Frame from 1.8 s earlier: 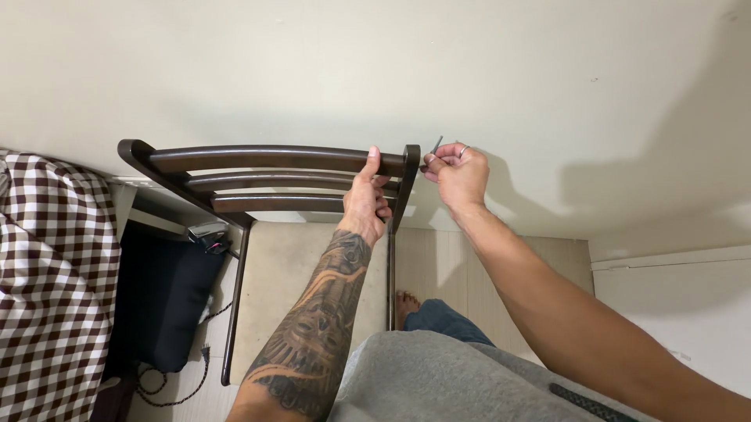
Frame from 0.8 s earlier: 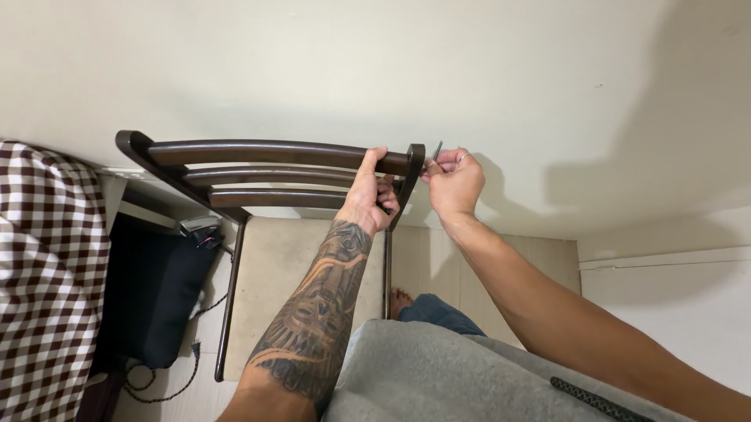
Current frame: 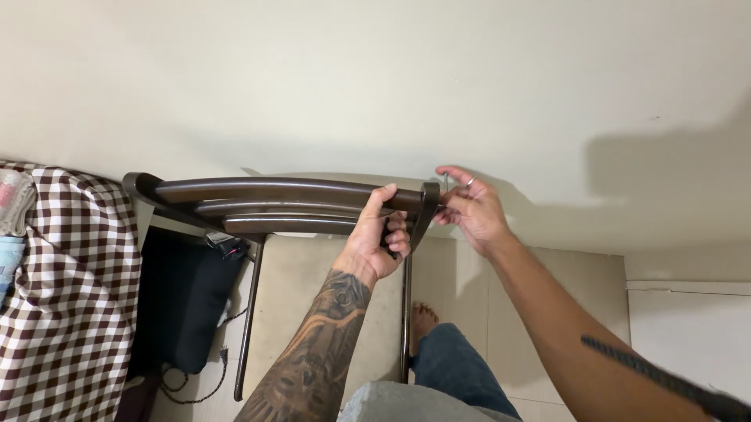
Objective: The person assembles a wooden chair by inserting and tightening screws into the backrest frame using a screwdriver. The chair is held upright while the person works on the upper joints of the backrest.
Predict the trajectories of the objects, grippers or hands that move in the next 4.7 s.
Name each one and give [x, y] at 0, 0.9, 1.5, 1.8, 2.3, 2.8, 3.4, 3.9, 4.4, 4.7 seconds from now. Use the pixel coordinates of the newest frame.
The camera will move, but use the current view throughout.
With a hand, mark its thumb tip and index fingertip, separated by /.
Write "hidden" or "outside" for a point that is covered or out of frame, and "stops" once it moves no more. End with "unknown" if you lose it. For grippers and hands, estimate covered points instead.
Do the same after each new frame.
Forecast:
metal hex key: [447, 188] [453, 221] [451, 224] [456, 211] [450, 193] [451, 188] [452, 198] [444, 239] [437, 273] [442, 273]
bunch of black screws: hidden hidden hidden hidden hidden hidden hidden hidden [381, 322] [401, 337]
left hand: [390, 184]/[394, 214] [399, 179]/[402, 211] [410, 184]/[411, 200] [411, 184]/[412, 198] [409, 184]/[410, 199] [413, 177]/[414, 207] [415, 179]/[412, 207] [397, 185]/[400, 212] [384, 293]/[391, 303] [399, 304]/[407, 313]
right hand: [441, 196]/[438, 172] [452, 242]/[451, 209] [446, 243]/[449, 209] [457, 213]/[453, 204] [442, 168]/[440, 181] [454, 187]/[445, 171] [447, 201]/[449, 199] [472, 213]/[467, 211] [446, 282]/[444, 280] [441, 301]/[442, 298]

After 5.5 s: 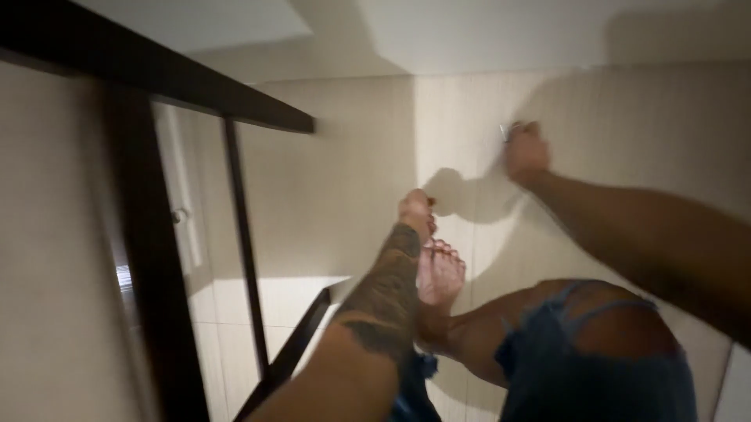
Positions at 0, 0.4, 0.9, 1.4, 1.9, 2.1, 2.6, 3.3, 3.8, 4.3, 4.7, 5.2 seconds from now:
metal hex key: [503, 132] [495, 174] [606, 135] hidden [640, 89] [651, 79] [512, 98] [436, 109] [440, 101] [439, 108] [453, 117] [461, 128]
bunch of black screws: [448, 213] [458, 201] [468, 183] [463, 48] [464, 194] [396, 139] [393, 159] [389, 180] [390, 190] [388, 202] [395, 122] [401, 116]
small silver barrel nut: hidden hidden [555, 154] hidden [452, 73] [424, 88] [395, 104] [413, 94] [417, 87] [418, 87] [396, 53] [408, 51]
left hand: [418, 197]/[431, 200] [450, 181]/[463, 178] [449, 134]/[474, 131] outside [397, 61]/[475, 94] [315, 10]/[368, 73] [383, 79]/[391, 96] [367, 85]/[381, 113] [372, 101]/[381, 123] [372, 115]/[379, 134] [387, 21]/[401, 49] [395, 30]/[413, 43]
right hand: [508, 152]/[513, 137] [500, 182]/[501, 182] [588, 136]/[565, 138] unknown

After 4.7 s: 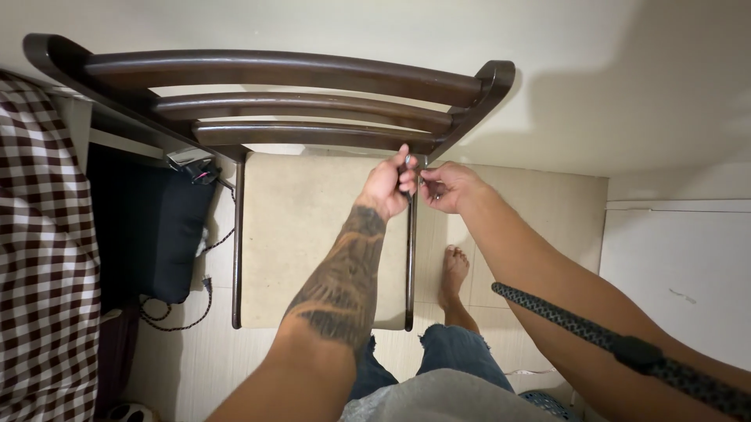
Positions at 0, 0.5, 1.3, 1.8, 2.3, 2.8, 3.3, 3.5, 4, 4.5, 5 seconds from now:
metal hex key: [432, 191] [436, 197] [439, 189] [461, 181] [468, 179] [469, 175] [467, 175] [465, 176] [467, 158] [458, 142] [457, 136]
bunch of black screws: [405, 191] [406, 188] [411, 193] [413, 192] [409, 189] [403, 181] [407, 177] [410, 174] [402, 187] [394, 187] [401, 177]
long black screw: hidden hidden hidden [433, 169] [441, 167] [441, 165] [441, 165] [439, 166] [438, 151] [426, 141] [425, 142]
left hand: [405, 144]/[411, 157] [407, 147]/[415, 154] [397, 162]/[411, 173] [395, 155]/[408, 165] [409, 160]/[411, 148] [399, 146]/[401, 140] [395, 146]/[401, 145] [396, 141]/[403, 142] [396, 155]/[396, 153] [383, 152]/[379, 146] [388, 127]/[381, 144]
right hand: [425, 172]/[423, 173] [428, 176]/[428, 176] [413, 198]/[418, 187] [437, 179]/[438, 177] [445, 176]/[444, 176] [445, 176]/[445, 176] [445, 174]/[447, 175] [443, 175]/[445, 175] [447, 156]/[447, 157] [436, 144]/[435, 147] [434, 142]/[433, 144]

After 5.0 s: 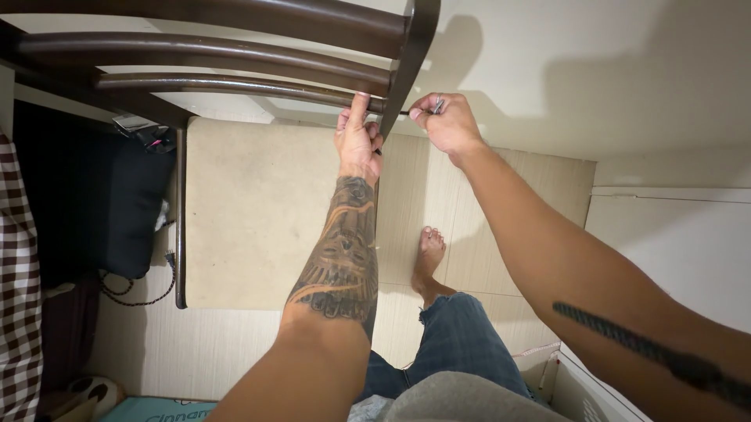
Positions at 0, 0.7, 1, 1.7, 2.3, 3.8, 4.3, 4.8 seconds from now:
long black screw: [404, 113] [409, 115] [416, 111] [413, 123] [413, 128] [417, 118] [421, 116] [419, 112]
left hand: [362, 93]/[355, 113] [373, 96]/[369, 111] [377, 96]/[372, 110] [380, 95]/[377, 110] [385, 99]/[387, 107] [380, 98]/[373, 114] [379, 92]/[378, 110] [376, 98]/[376, 111]
right hand: [413, 112]/[412, 115] [415, 118]/[421, 114] [424, 112]/[420, 114] [419, 105]/[413, 114] [426, 114]/[419, 119] [422, 115]/[423, 96] [429, 109]/[426, 95] [424, 111]/[418, 99]

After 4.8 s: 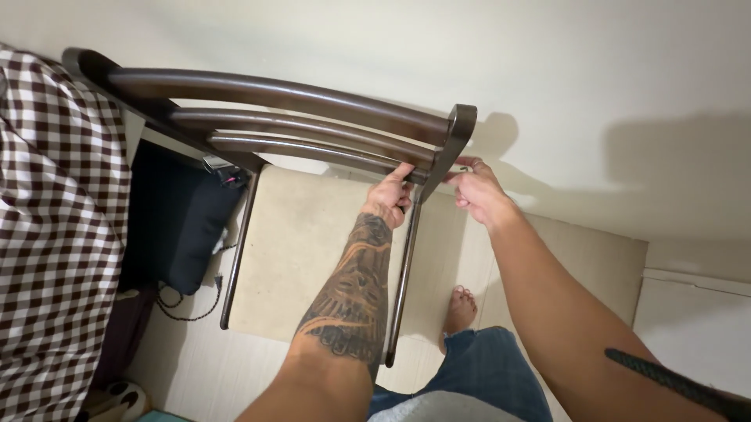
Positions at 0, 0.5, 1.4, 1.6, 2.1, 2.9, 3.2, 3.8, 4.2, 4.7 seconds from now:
metal hex key: [462, 170] [460, 168] [465, 184] [447, 180] [450, 181] [453, 180] [442, 179] [444, 178] [451, 179] [451, 177]
left hand: [409, 163]/[408, 173] [410, 159]/[410, 168] [412, 156]/[410, 166] [413, 154]/[411, 165] [415, 156]/[411, 168] [413, 155]/[410, 167] [415, 153]/[412, 165] stops
right hand: [450, 177]/[446, 166] [449, 180]/[451, 161] [465, 170]/[456, 169] [448, 173]/[448, 172] [444, 166]/[444, 175] [442, 169]/[441, 173] [435, 184]/[434, 175] [452, 178]/[438, 181] [446, 187]/[445, 206] [444, 186]/[449, 195]

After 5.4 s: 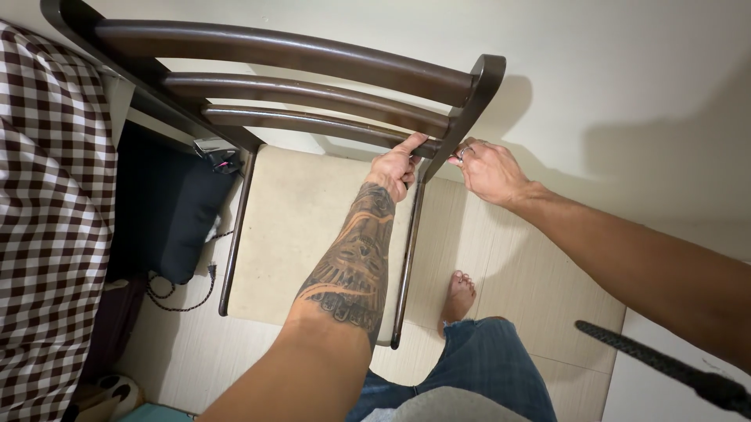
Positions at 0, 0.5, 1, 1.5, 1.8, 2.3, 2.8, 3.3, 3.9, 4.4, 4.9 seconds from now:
metal hex key: [459, 154] [457, 152] [461, 143] hidden hidden hidden hidden hidden [253, 86] hidden hidden
bunch of black screws: hidden hidden hidden hidden hidden [348, 234] [313, 236] hidden hidden hidden hidden
long black screw: hidden hidden hidden hidden hidden hidden hidden hidden [185, 50] [179, 46] [203, 55]
left hand: [423, 135]/[420, 149] [421, 137]/[417, 150] [418, 136]/[416, 149] [404, 124]/[411, 135] [406, 124]/[413, 140] [347, 213]/[349, 209] [304, 187]/[317, 180] [208, 76]/[229, 79] [160, 43]/[175, 47] [161, 32]/[160, 49] [190, 40]/[180, 60]
right hand: [456, 160]/[463, 157] [455, 155]/[460, 157] [462, 151]/[460, 156] [424, 166]/[435, 146] [418, 162]/[434, 145] [425, 228]/[418, 227] [291, 199]/[296, 201] [242, 91]/[233, 101] [271, 37]/[243, 73] [243, 19]/[249, 57] [262, 20]/[255, 67]

